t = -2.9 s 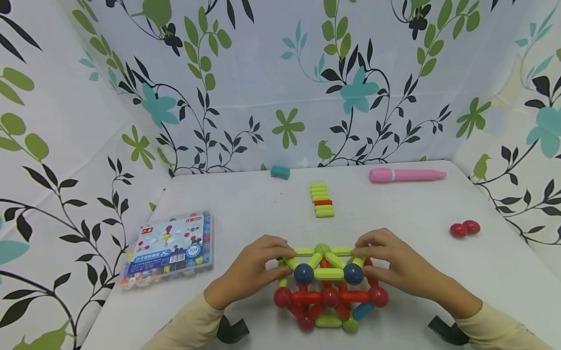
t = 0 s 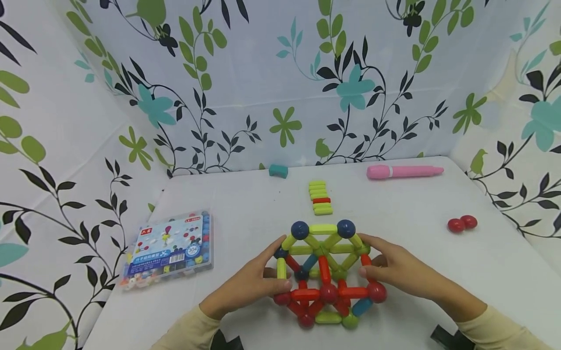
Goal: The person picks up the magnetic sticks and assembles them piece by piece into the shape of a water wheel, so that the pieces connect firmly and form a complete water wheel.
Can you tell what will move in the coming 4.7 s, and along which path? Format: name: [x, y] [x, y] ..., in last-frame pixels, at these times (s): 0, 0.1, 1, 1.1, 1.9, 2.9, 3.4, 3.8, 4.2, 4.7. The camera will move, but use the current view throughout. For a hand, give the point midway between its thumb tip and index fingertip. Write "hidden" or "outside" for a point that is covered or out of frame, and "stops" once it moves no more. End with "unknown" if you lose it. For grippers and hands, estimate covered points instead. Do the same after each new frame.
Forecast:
left hand: [286, 257] [285, 258] [278, 261] [285, 270] [297, 276] [293, 278] [267, 263] [277, 277] [278, 278] [277, 283]
right hand: [350, 252] [351, 253] [352, 264] [347, 270] [338, 271] unknown

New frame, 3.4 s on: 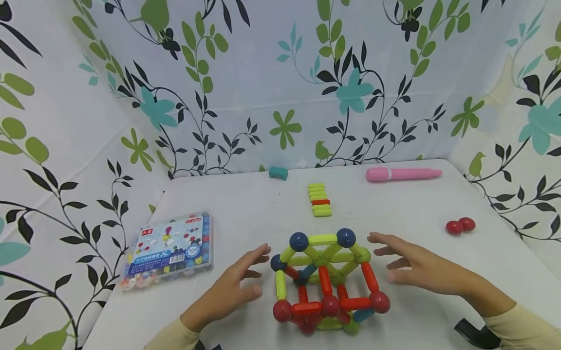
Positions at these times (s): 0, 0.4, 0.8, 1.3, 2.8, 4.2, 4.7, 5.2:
magnetic stick-and-ball wheel structure: [327, 282] [327, 282] [327, 282] [327, 281] [318, 235] stops
left hand: [267, 263] [276, 277] [277, 278] [276, 283] [274, 237] [276, 235] unknown
right hand: [368, 254] [366, 274] [365, 273] [364, 272] [350, 230] unknown

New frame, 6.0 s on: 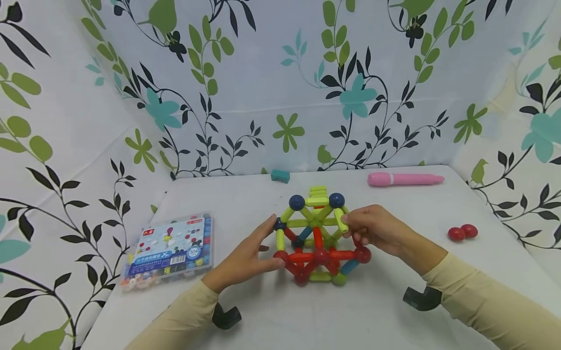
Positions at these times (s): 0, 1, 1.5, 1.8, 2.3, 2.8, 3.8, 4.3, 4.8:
lime green magnetic stick: hidden hidden hidden hidden [360, 203] [367, 216] [332, 247] stops
red magnetic ball: [456, 234] [456, 234] [456, 234] [456, 234] [456, 234] [456, 234] [456, 234] [452, 233] [445, 227]
right hand: [338, 225] [329, 207] unknown

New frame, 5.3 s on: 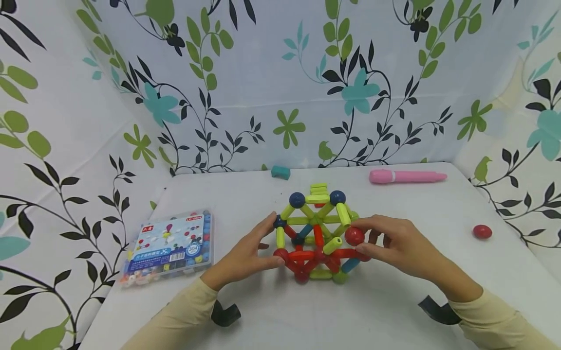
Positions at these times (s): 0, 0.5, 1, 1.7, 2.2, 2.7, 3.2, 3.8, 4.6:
red magnetic stick: [320, 205] [320, 205] [320, 205] [320, 205] [320, 205] [345, 212] [371, 219] [357, 243] [358, 242]
right hand: [352, 237] [339, 237] [334, 235] [344, 197] [320, 205] [333, 205] [364, 220] [351, 247] [348, 242]

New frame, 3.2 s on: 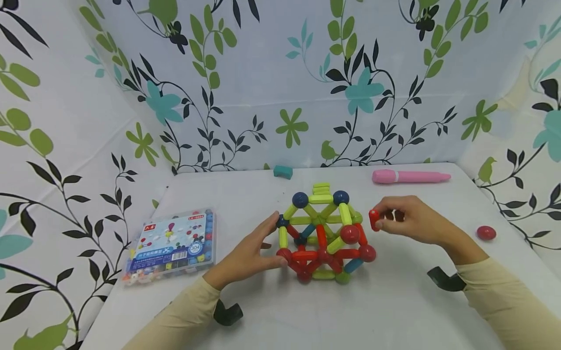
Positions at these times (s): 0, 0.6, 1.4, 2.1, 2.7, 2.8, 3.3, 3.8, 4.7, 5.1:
red magnetic stick: [374, 220] [360, 244] stops
lime green magnetic stick: hidden hidden hidden hidden hidden hidden hidden [353, 173] [292, 215] [296, 216]
right hand: [367, 221] [355, 248] [352, 242] [349, 194] [320, 204] [320, 204] [329, 204] [346, 178] [297, 223] [298, 200]

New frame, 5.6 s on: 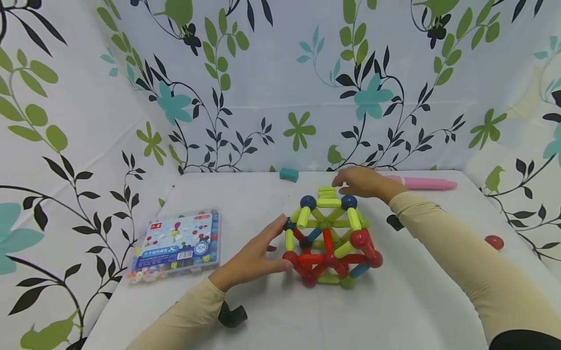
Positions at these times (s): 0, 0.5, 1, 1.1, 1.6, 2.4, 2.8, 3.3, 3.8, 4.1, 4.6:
lime green magnetic stick: [327, 193] [323, 192] [334, 192] [336, 192] [354, 191] [317, 250] [322, 252] stops
red magnetic ball: [494, 242] [494, 242] [494, 242] [494, 242] [494, 242] [494, 242] [494, 242] [485, 236] [479, 232] [417, 189] [307, 241]
left hand: [286, 238] [289, 240] [288, 238] [286, 234] [290, 225] [293, 229] [295, 232] [295, 234] [289, 234] [288, 241] [287, 241]
right hand: [331, 190] [325, 201] [329, 202] [332, 197] [345, 195] [316, 264] [342, 228] unknown

